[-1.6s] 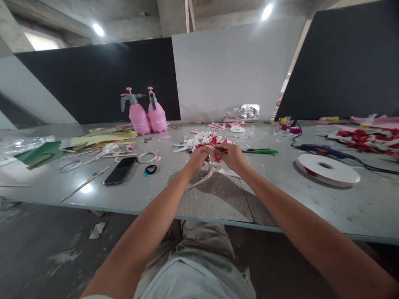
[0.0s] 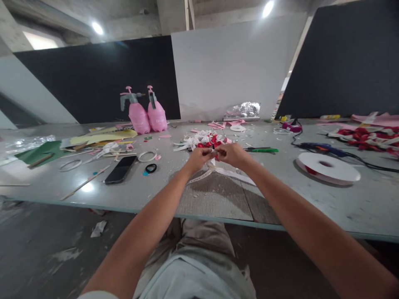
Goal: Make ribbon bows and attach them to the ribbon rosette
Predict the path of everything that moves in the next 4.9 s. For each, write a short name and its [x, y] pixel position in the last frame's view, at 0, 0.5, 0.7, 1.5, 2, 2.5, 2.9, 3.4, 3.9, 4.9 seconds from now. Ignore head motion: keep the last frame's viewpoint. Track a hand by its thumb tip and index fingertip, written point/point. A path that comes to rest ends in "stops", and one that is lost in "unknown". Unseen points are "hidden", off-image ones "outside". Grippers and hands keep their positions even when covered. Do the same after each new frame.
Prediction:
white printed ribbon strip: [213, 161] [212, 160] [213, 160] [210, 158] [212, 159] [205, 157] [206, 152] [209, 152] [208, 152] [206, 155]
left hand: [218, 155]/[210, 161] [217, 154]/[212, 159] [217, 156]/[210, 161] [213, 149]/[213, 155] [211, 148]/[209, 156] [200, 142]/[202, 147] [204, 142]/[203, 147] [209, 144]/[207, 150] [210, 145]/[206, 155] [208, 143]/[200, 152]
right hand: [220, 155]/[216, 156] [219, 154]/[214, 153] [221, 155]/[216, 157] [216, 153]/[212, 152] [215, 153]/[210, 152] [211, 152]/[209, 152] [235, 139]/[233, 140] [207, 153]/[210, 160] [206, 157]/[212, 165] [209, 152]/[212, 157]

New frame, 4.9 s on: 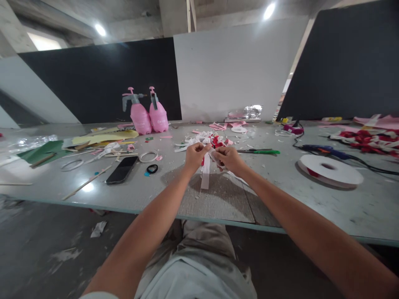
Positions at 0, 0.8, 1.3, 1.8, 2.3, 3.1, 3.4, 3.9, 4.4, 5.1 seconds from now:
left hand: [210, 145]/[202, 153] [212, 154]/[214, 154] [212, 153]/[213, 154] [211, 147]/[208, 147] [213, 150]/[213, 151] [216, 152]/[215, 151] [215, 152]/[212, 151] [214, 153]/[214, 154] [215, 154]/[213, 154] [214, 152]/[213, 151]

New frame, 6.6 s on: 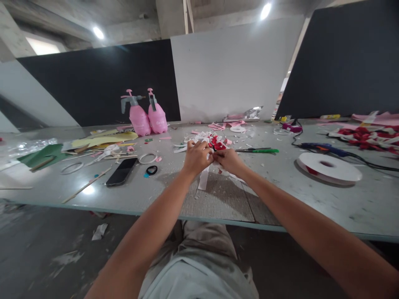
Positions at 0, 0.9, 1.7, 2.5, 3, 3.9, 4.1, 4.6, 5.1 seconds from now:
white printed ribbon strip: [208, 156] [208, 152] [208, 149] [210, 148] [212, 152] [201, 155] [203, 150] [205, 142] [209, 147]
left hand: [211, 155]/[211, 155] [202, 143]/[200, 145] [206, 143]/[204, 150] [208, 143]/[205, 155] [214, 150]/[209, 154] [185, 133]/[185, 137] [177, 133]/[177, 135] [157, 135]/[161, 135] [154, 133]/[156, 141]
right hand: [213, 156]/[212, 161] [212, 153]/[210, 155] [214, 150]/[213, 154] [215, 149]/[214, 151] [213, 149]/[217, 158] [210, 170]/[212, 173] [221, 162]/[222, 164] [249, 145]/[245, 143] [266, 148]/[259, 142]

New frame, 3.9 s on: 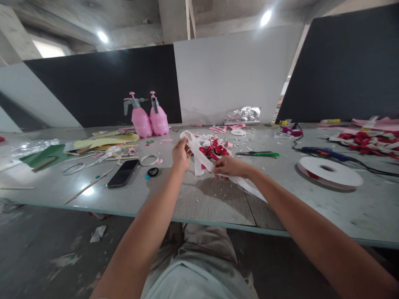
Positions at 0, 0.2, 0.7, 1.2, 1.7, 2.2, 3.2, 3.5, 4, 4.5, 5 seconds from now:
white printed ribbon strip: [203, 158] [205, 153] [206, 145] [210, 150] [198, 146] [199, 147] [206, 152] [206, 154] [206, 157] [205, 154] [204, 152]
left hand: [187, 136]/[187, 140] [178, 136]/[179, 138] [159, 137]/[163, 138] [156, 136]/[158, 143] [180, 115]/[186, 117] [192, 138]/[195, 140] [201, 153]/[202, 162] [204, 156]/[203, 166] [206, 158]/[204, 169] [197, 151]/[193, 158] [193, 150]/[192, 151]
right hand: [211, 173]/[213, 176] [222, 165]/[223, 167] [250, 148]/[246, 147] [267, 152]/[259, 146] [197, 143]/[195, 155] [201, 153]/[207, 162] [213, 149]/[220, 158] [214, 151]/[218, 158] [214, 153]/[219, 160] [215, 154]/[223, 161] [217, 152]/[225, 160]

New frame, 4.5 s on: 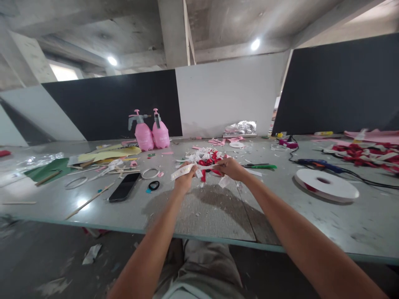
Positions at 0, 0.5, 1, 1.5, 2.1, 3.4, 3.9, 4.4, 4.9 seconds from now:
white printed ribbon strip: [204, 168] [204, 166] [209, 173] [208, 168] [202, 178] [213, 152] [206, 159] [203, 161] [219, 143]
left hand: [197, 165]/[193, 171] [193, 164]/[193, 165] [212, 161]/[207, 165] [219, 168]/[216, 166] [195, 162]/[196, 154] [190, 137]/[194, 142] [204, 133]/[205, 136] [205, 127]/[209, 130] [193, 127]/[195, 130]
right hand: [214, 167]/[222, 174] [216, 166]/[224, 173] [212, 167]/[218, 178] [210, 164]/[219, 176] [221, 157]/[228, 166] [241, 139]/[239, 149] [221, 154]/[219, 163] [209, 165]/[208, 171] [235, 143]/[233, 150]

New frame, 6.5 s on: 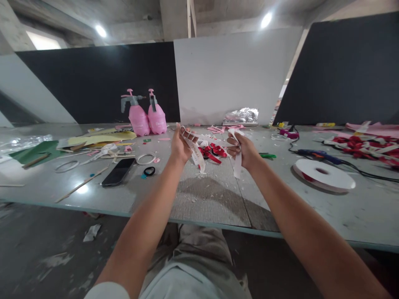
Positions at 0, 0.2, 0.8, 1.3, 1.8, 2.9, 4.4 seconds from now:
white printed ribbon strip: [207, 145] [209, 147] [212, 144] [213, 147] [211, 154] [207, 144] [205, 145]
left hand: [179, 124]/[184, 131] [187, 123]/[191, 126] [212, 143]/[208, 139] [214, 148]/[210, 143] [210, 146]/[209, 146] [203, 141]/[203, 143] [204, 144]/[199, 145]
right hand: [231, 131]/[232, 136] [229, 132]/[232, 138] [215, 142]/[216, 143] [217, 140]/[219, 140] [209, 147]/[211, 153] [216, 144]/[215, 142] [210, 147]/[210, 151]

